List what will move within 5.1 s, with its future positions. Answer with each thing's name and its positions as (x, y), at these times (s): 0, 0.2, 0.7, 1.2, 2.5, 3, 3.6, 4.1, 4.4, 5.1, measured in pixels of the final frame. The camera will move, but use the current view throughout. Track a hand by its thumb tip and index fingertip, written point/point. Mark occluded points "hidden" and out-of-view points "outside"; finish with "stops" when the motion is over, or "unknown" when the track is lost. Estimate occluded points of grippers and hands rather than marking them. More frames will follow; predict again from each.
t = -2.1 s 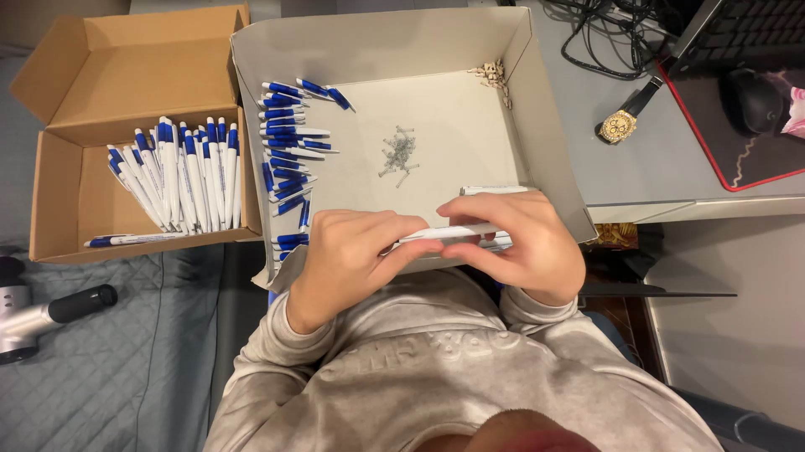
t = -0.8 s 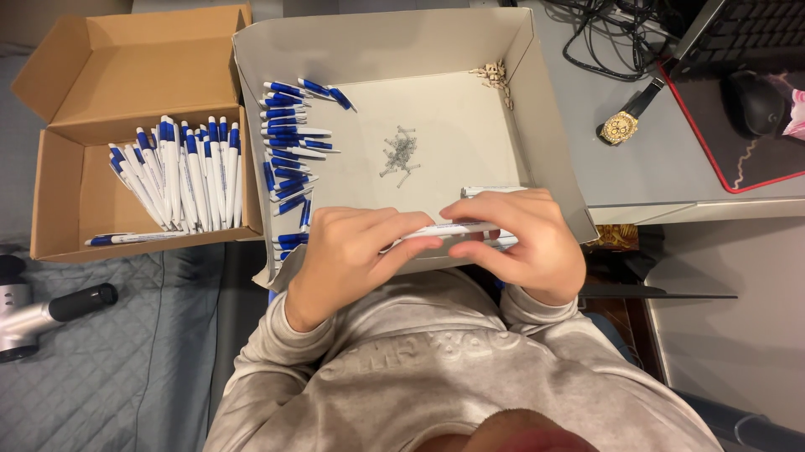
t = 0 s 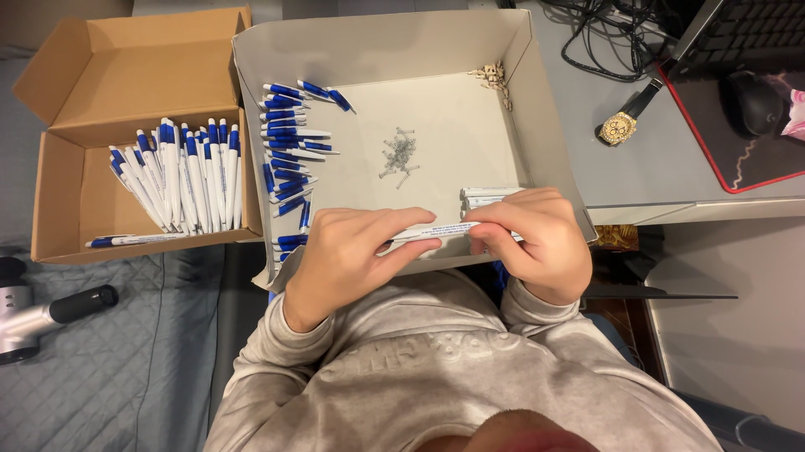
white pen with blue grip: (443, 230) (442, 232) (439, 227) (442, 240) (467, 271) (467, 253) (477, 251) (488, 273) (495, 269) (491, 246)
left hand: (432, 237)/(434, 222) (431, 239)/(430, 227) (424, 233)/(410, 236) (435, 248)/(435, 225) (433, 269)/(439, 260) (409, 243)/(448, 235) (424, 254)/(431, 240) (397, 302)/(444, 271) (408, 309)/(449, 270) (424, 270)/(437, 225)
right hand: (475, 221)/(462, 232) (478, 221)/(462, 236) (463, 228)/(454, 224) (473, 246)/(469, 247) (477, 292)/(468, 285) (506, 247)/(497, 271) (517, 230)/(487, 269) (528, 243)/(485, 292) (529, 236)/(494, 288) (531, 218)/(493, 269)

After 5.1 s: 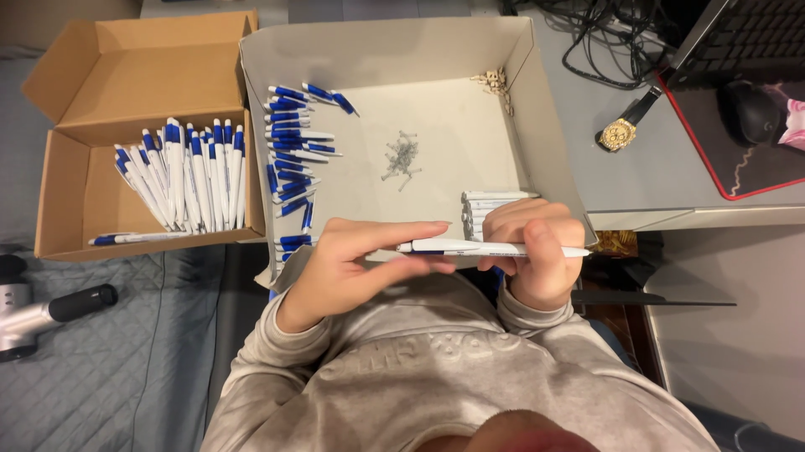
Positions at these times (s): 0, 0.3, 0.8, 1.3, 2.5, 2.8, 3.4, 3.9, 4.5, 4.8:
white pen with blue grip: (493, 249) (489, 249) (492, 258) (505, 275) (30, 245) (76, 131) (157, 139) (153, 152) (171, 170) (171, 170)
left hand: (427, 271)/(440, 228) (423, 259)/(431, 233) (409, 273)/(443, 253) (429, 328)/(452, 290) (2, 252)/outside (81, 138)/(6, 112) (155, 171)/(171, 146) (167, 157)/(162, 140) (136, 156)/(149, 126) (168, 154)/(196, 129)
right hand: (533, 222)/(494, 272) (525, 219)/(487, 272) (525, 228)/(491, 279) (527, 234)/(506, 292) (554, 195)/(516, 203) (602, 167)/(573, 145) (610, 194)/(571, 129) (580, 170)/(543, 175) (535, 184)/(502, 187) (508, 173)/(479, 183)

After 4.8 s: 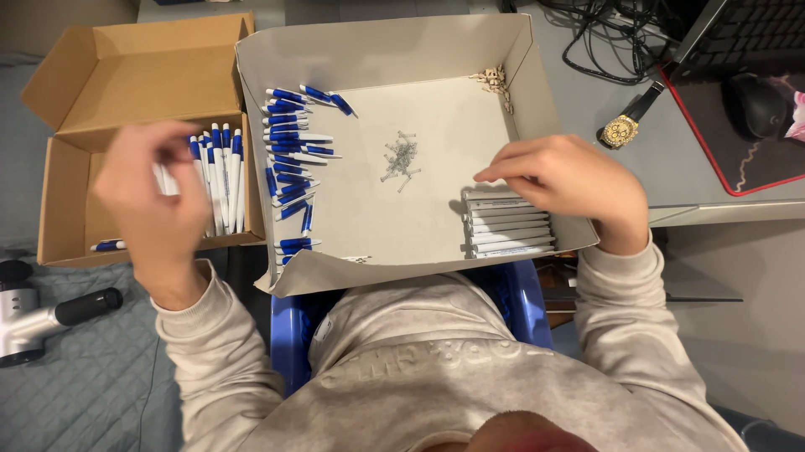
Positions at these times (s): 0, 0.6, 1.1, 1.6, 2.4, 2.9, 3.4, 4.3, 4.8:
left hand: (166, 158)/(193, 133) (336, 187)/(349, 199) (359, 224)/(358, 229) (350, 266)/(345, 257) (353, 253)/(345, 255) (378, 195)/(377, 197) (361, 127)/(347, 122) (374, 131)/(384, 135) (390, 131)/(388, 128)
right hand: (509, 170)/(479, 181) (484, 174)/(476, 175) (485, 175)/(489, 170) (487, 186)/(486, 176) (485, 184)/(485, 175) stops

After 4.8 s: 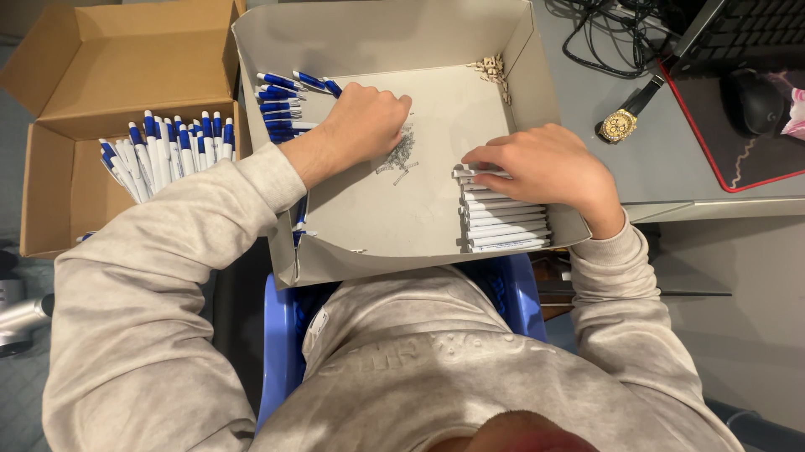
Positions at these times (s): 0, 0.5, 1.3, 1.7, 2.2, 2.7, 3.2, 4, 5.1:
white pen barrel: hidden hidden hidden (475, 173) (479, 176) (478, 168) (497, 155) (496, 188) (489, 199)
thin pen ink refill: hidden hidden hidden hidden (353, 121) (376, 140) (411, 168) hidden (428, 193)
small metal spring: hidden hidden hidden hidden (373, 114) (395, 129) (426, 165) (451, 179) (439, 191)
left hand: (387, 122)/(385, 119) (387, 118)/(384, 111) (392, 117)/(379, 116) (388, 111)/(377, 104) (352, 113)/(343, 107) (364, 146)/(366, 137) (406, 169)/(397, 166) (420, 179)/(428, 166) (420, 195)/(429, 184)
right hand: (479, 177)/(471, 164) (484, 175)/(468, 163) (486, 177)/(479, 169) (483, 173)/(457, 170) (486, 180)/(473, 172) (480, 176)/(476, 167) (483, 169)/(474, 155) (466, 180)/(474, 187) (456, 188)/(455, 196)

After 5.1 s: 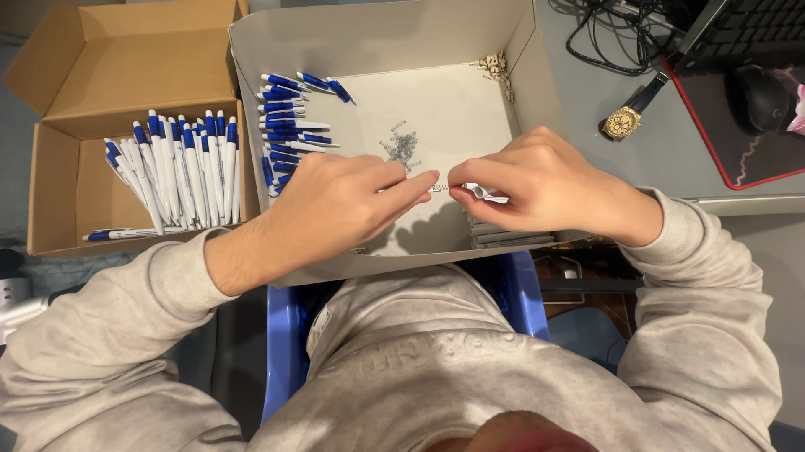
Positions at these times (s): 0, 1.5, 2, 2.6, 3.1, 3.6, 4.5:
white pen barrel: (491, 195) (499, 186) (485, 191) (457, 183) (454, 189) (451, 200) (438, 208)
left hand: (422, 191)/(430, 180) (411, 177)/(415, 174) (426, 190)/(429, 180) (401, 163)/(408, 173) (420, 187)/(416, 185) (434, 195)/(426, 205) (410, 184)/(402, 203)
right hand: (457, 184)/(456, 192) (469, 171)/(456, 178) (451, 180)/(448, 186) (457, 190)/(426, 165) (450, 199)/(421, 171) (446, 212)/(456, 197) (487, 62)/(491, 64)

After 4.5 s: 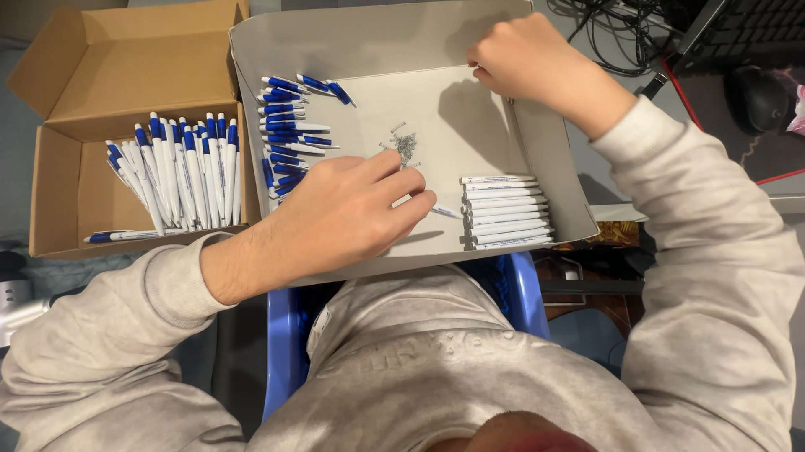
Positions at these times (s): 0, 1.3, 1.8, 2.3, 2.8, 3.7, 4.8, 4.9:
white pen barrel: (438, 210) (408, 206) (408, 208) (407, 207) (407, 205) (415, 207) stops
small beige plastic pen part: hidden hidden hidden hidden hidden (453, 179) (421, 203) hidden
left hand: (410, 186)/(402, 205) (381, 192)/(398, 213) (380, 194)/(401, 213) (384, 199)/(398, 213) (382, 201)/(414, 204) (423, 213)/(420, 207) (428, 216)/(409, 212) (428, 216)/(416, 212)
right hand: (486, 66)/(490, 68) (511, 65)/(504, 79) (502, 65)/(497, 69) (500, 66)/(496, 68) (491, 70)/(499, 75) (452, 179)/(447, 181) (435, 202)/(426, 201) (434, 206)/(427, 206)

